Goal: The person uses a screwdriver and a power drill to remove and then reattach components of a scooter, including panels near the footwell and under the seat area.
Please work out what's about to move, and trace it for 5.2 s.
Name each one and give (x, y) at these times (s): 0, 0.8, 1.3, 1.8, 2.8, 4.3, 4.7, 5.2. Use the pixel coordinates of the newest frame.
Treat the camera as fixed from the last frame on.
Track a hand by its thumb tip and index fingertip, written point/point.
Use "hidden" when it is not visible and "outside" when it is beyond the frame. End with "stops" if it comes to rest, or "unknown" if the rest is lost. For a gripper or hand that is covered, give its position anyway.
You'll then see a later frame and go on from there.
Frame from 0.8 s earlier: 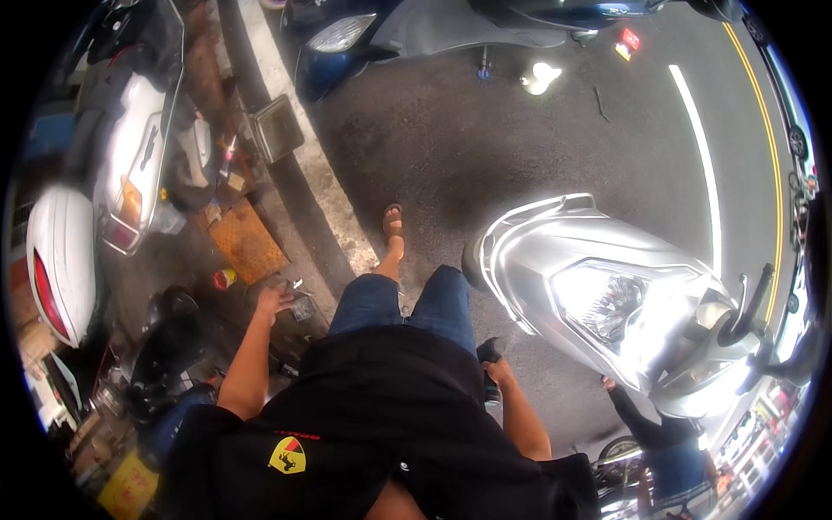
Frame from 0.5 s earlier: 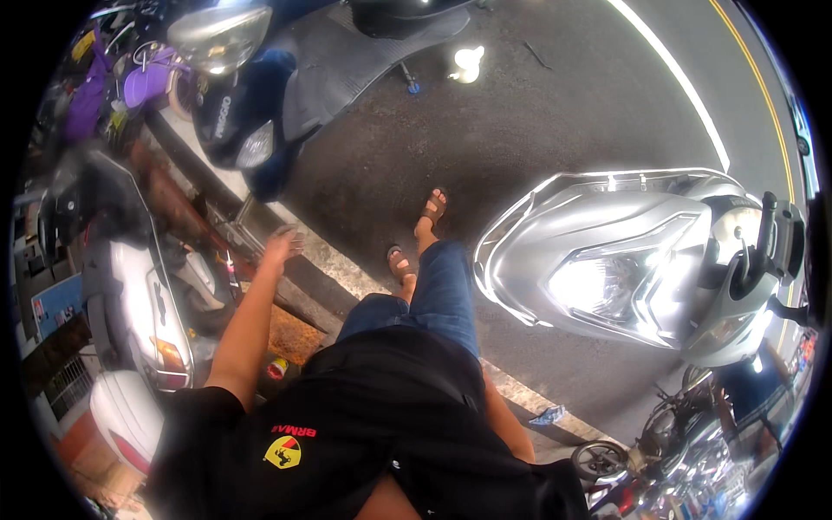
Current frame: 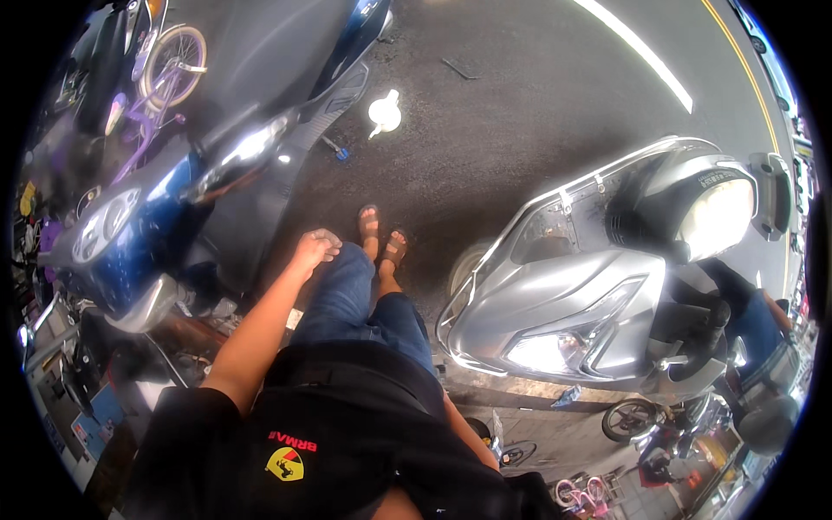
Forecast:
green cordless power drill: hidden hidden hidden hidden (542, 203) (557, 195) (521, 194) (469, 273)
thin dark bent metal tool: (459, 70) (459, 70) (459, 70) (470, 115) hidden hidden hidden hidden
left hand: (327, 245)/(337, 245) (422, 84)/(420, 84) (433, 73)/(437, 66) (454, 134)/(448, 133) (426, 21)/(422, 25) (399, 75)/(395, 80) (405, 84)/(399, 92) (473, 131)/(464, 140)
right hand: (462, 370)/(464, 376) (494, 213)/(486, 224) (478, 147)/(471, 153) (470, 188)/(467, 198) (540, 201)/(543, 205) (548, 193)/(556, 208) (506, 204)/(525, 210) (456, 295)/(477, 291)

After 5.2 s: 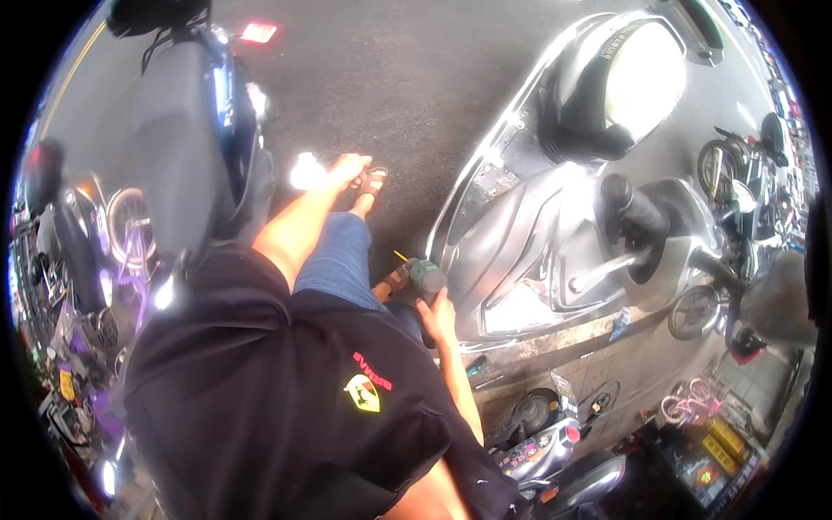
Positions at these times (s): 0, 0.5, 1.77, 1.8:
green cordless power drill: (425, 277) (452, 386) (411, 478) (412, 478)
left hand: (370, 159)/(368, 170) (378, 295)/(374, 305) (367, 372)/(364, 363) (351, 369)/(346, 363)
right hand: (421, 301)/(441, 288) (439, 399)/(451, 389) (402, 478)/(407, 473) (403, 477)/(407, 472)

